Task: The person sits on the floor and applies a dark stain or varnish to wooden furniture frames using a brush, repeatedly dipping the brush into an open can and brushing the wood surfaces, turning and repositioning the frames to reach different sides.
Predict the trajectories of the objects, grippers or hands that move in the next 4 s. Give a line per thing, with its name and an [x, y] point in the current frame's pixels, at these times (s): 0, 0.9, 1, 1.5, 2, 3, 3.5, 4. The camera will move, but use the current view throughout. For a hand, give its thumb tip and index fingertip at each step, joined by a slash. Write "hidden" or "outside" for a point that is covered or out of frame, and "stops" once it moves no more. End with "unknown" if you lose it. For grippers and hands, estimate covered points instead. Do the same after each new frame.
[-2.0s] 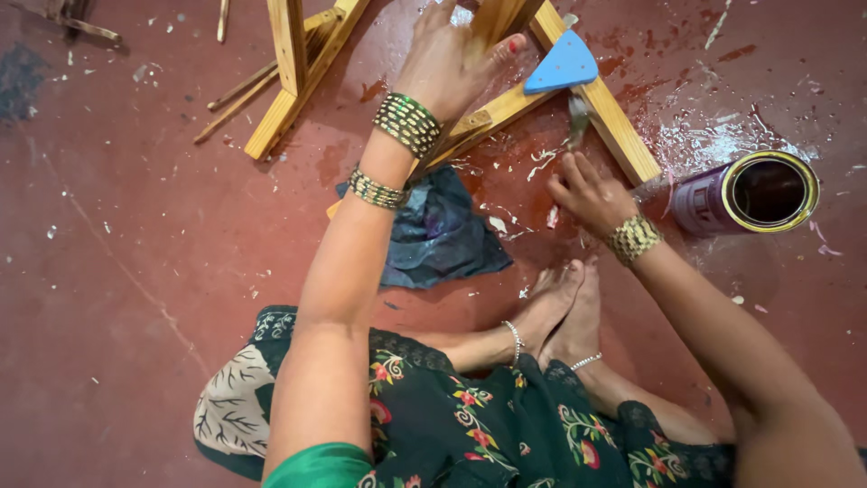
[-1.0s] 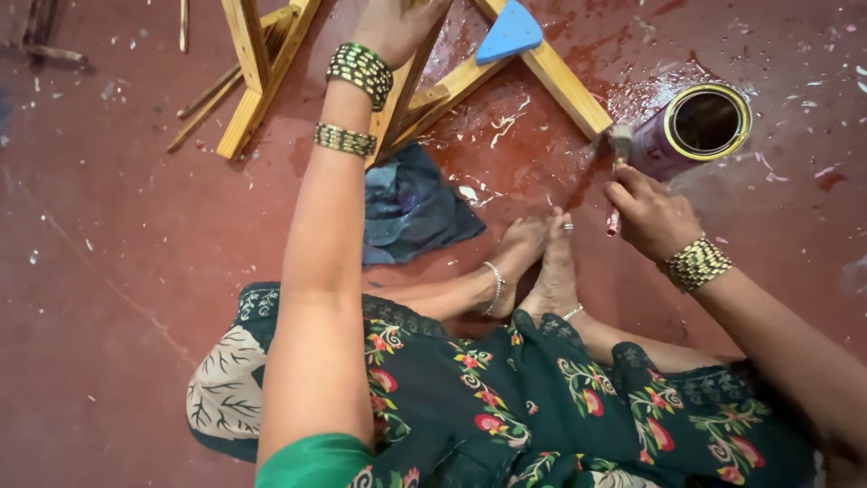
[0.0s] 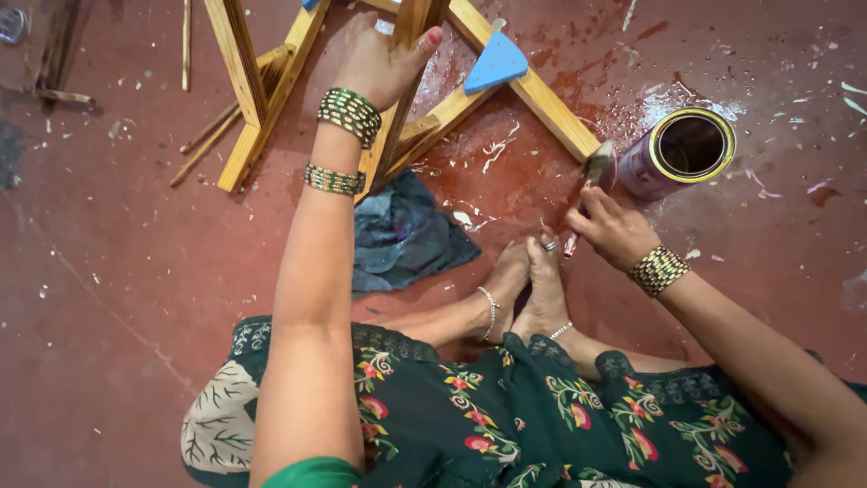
red-handled paintbrush: [585, 197] [606, 167] [609, 179] [589, 198] [761, 118] [774, 121] [713, 116] [662, 141]
left hand: [438, 41]/[416, 30] [436, 42]/[402, 17] [440, 43]/[406, 12] [440, 42]/outside [440, 47]/[416, 18] [442, 47]/[414, 13] unknown
right hand: [593, 230]/[576, 215] [605, 207]/[597, 189] [610, 208]/[600, 192] [587, 225]/[583, 202] [747, 120]/[760, 114] [783, 106]/[784, 112] [705, 125]/[714, 123] [650, 148]/[663, 142]

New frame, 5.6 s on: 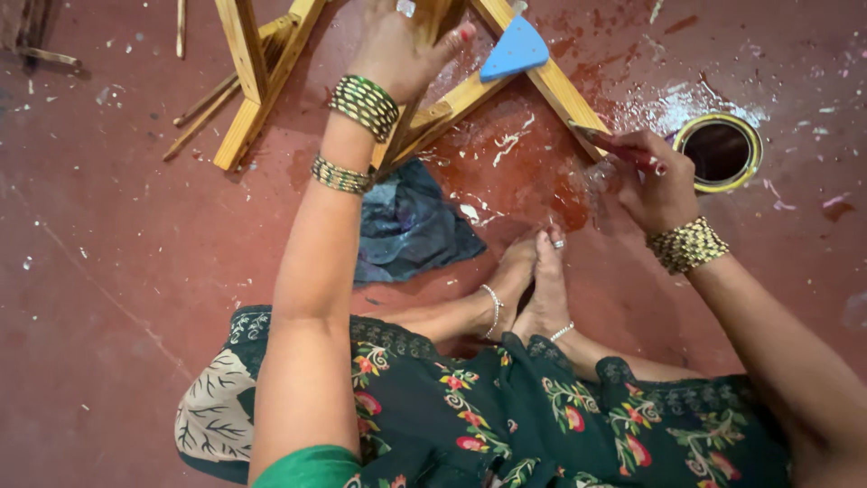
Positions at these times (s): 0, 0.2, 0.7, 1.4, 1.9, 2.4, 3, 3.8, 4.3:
red-handled paintbrush: [619, 149] [585, 114] [655, 78] [517, 131] [670, 63] [696, 64] [559, 8] [597, 61] [602, 10]
wooden stand with blue triangle plate and green bat on top: hidden [444, 106] [446, 100] [447, 96] [482, 83] [433, 75] [428, 85] [434, 86] [439, 83]
right hand: [615, 161]/[617, 142] [585, 121]/[582, 103] [639, 82]/[646, 78] [523, 134]/[527, 120] [673, 69]/[696, 55] [686, 66]/[711, 52] [567, 22]/[570, 3] [596, 56]/[607, 50] [604, 4]/outside

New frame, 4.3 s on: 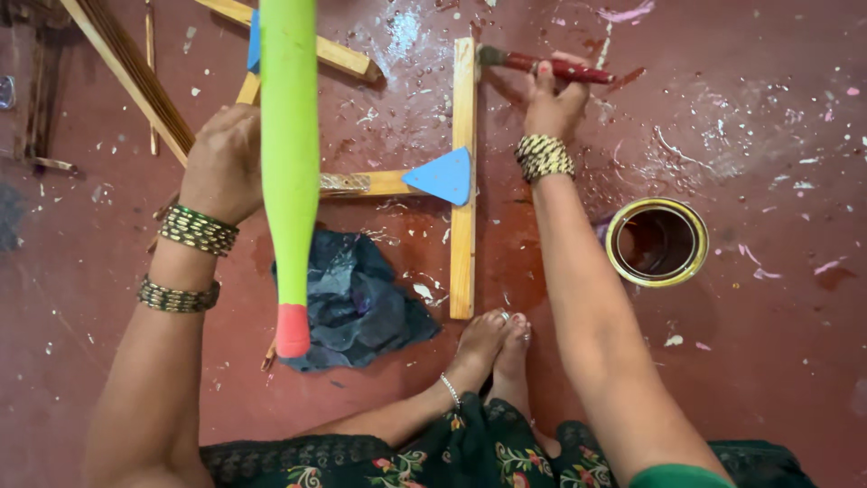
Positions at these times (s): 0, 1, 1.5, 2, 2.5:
red-handled paintbrush: [545, 66] [541, 167] [560, 148] [546, 192] [551, 164]
left hand: [288, 146]/[274, 130] [288, 142]/[275, 108] stops
right hand: [545, 60]/[560, 51] [537, 159]/[540, 159] [549, 152]/[555, 148] [540, 189]/[550, 184] [539, 157]/[555, 150]

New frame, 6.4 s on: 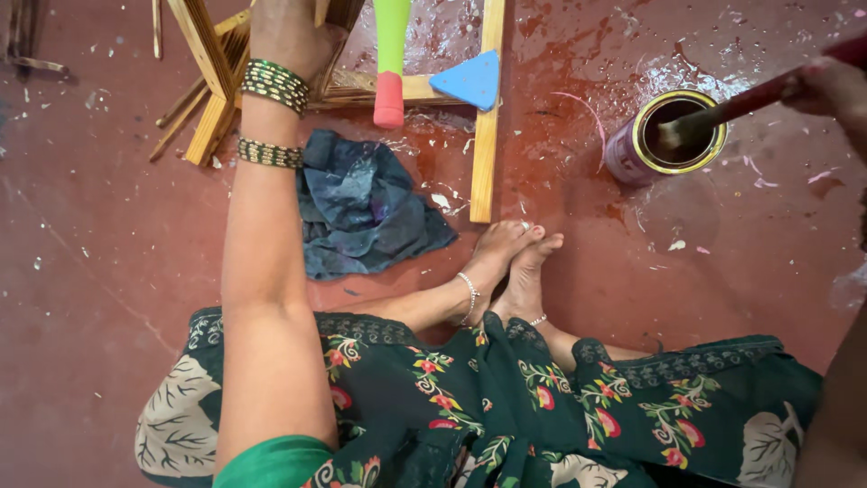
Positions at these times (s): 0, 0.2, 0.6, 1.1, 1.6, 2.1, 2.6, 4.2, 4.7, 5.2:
red-handled paintbrush: [761, 95] [761, 98] [747, 105] [702, 36] outside outside outside [562, 212] [545, 135] [491, 189]
wooden stand with blue triangle plate and green bat on top: [379, 88] [379, 88] [377, 88] [378, 85] [388, 73] [390, 70] [381, 74] hidden [379, 85] hidden
right hand: [761, 78]/[776, 70] [762, 75]/[775, 69] [776, 64]/[785, 62] [750, 14]/[754, 16] outside outside outside [550, 216]/[562, 209] [543, 138]/[556, 129] [512, 209]/[495, 188]

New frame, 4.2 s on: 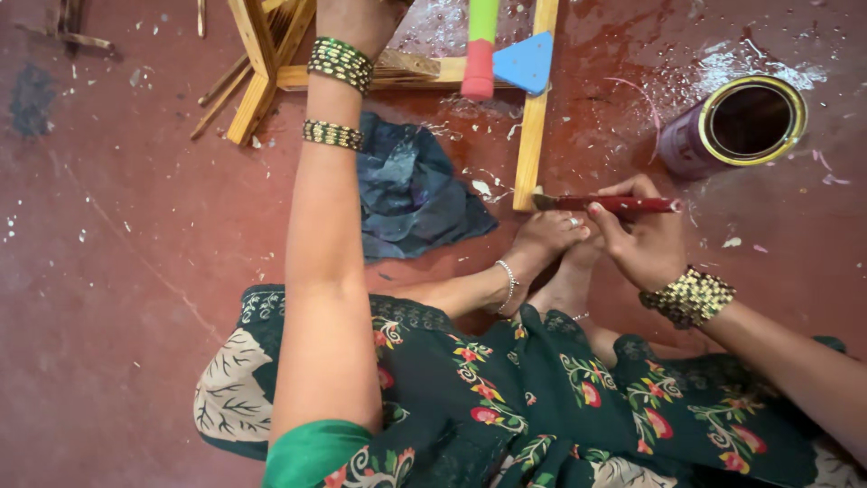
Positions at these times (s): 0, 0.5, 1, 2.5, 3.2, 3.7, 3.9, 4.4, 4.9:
red-handled paintbrush: [606, 203] [592, 125] [534, 178] [550, 150] [571, 230] [647, 181] [647, 162] [568, 80] outside
wooden stand with blue triangle plate and green bat on top: hidden [426, 71] hidden [477, 73] [477, 72] [479, 72] [478, 72] [486, 60] [485, 43]
right hand: [593, 207]/[606, 200] [590, 128]/[604, 119] [554, 199]/[539, 177] [540, 171]/[539, 159] [575, 252]/[567, 236] [634, 191]/[644, 173] [636, 174]/[647, 159] [580, 127]/[566, 88] outside

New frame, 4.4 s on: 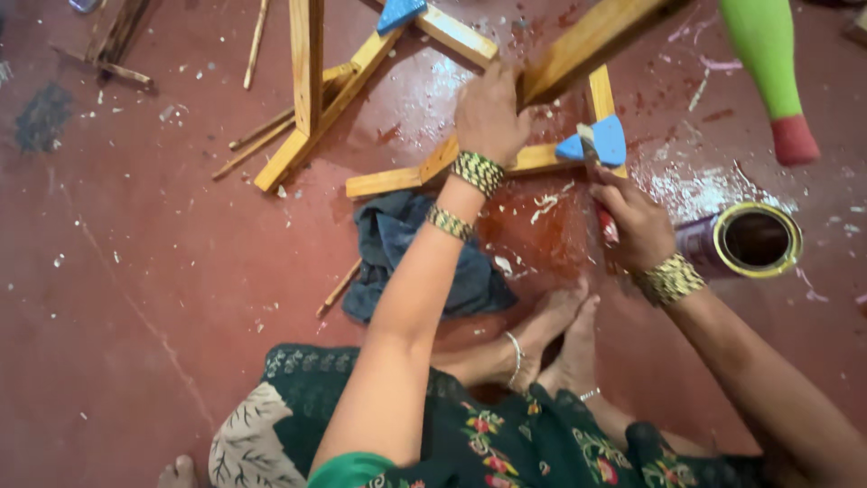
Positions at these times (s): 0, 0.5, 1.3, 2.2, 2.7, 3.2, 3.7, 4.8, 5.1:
red-handled paintbrush: [597, 184] [615, 111] [642, 3] [620, 92] [608, 142] [563, 207] [501, 253] [590, 205] [473, 221]
wooden stand with blue triangle plate and green bat on top: [526, 157] [530, 141] [531, 139] [527, 149] [523, 153] [518, 158] [525, 156] [510, 161] [512, 162]
left hand: [533, 108]/[517, 66] [534, 118]/[516, 75] [538, 124]/[519, 78] [539, 122]/[516, 78] [538, 120]/[517, 78] [535, 116]/[512, 73] [535, 116]/[516, 72] [426, 151]/[397, 112] [406, 102]/[381, 80]
right hand: [604, 225]/[597, 192] [560, 68]/[568, 49] [606, 27]/[612, 5] [582, 101]/[579, 87] [602, 143]/[613, 141] [567, 244]/[560, 217] [517, 254]/[501, 240] [582, 210]/[588, 199] [483, 244]/[472, 231]

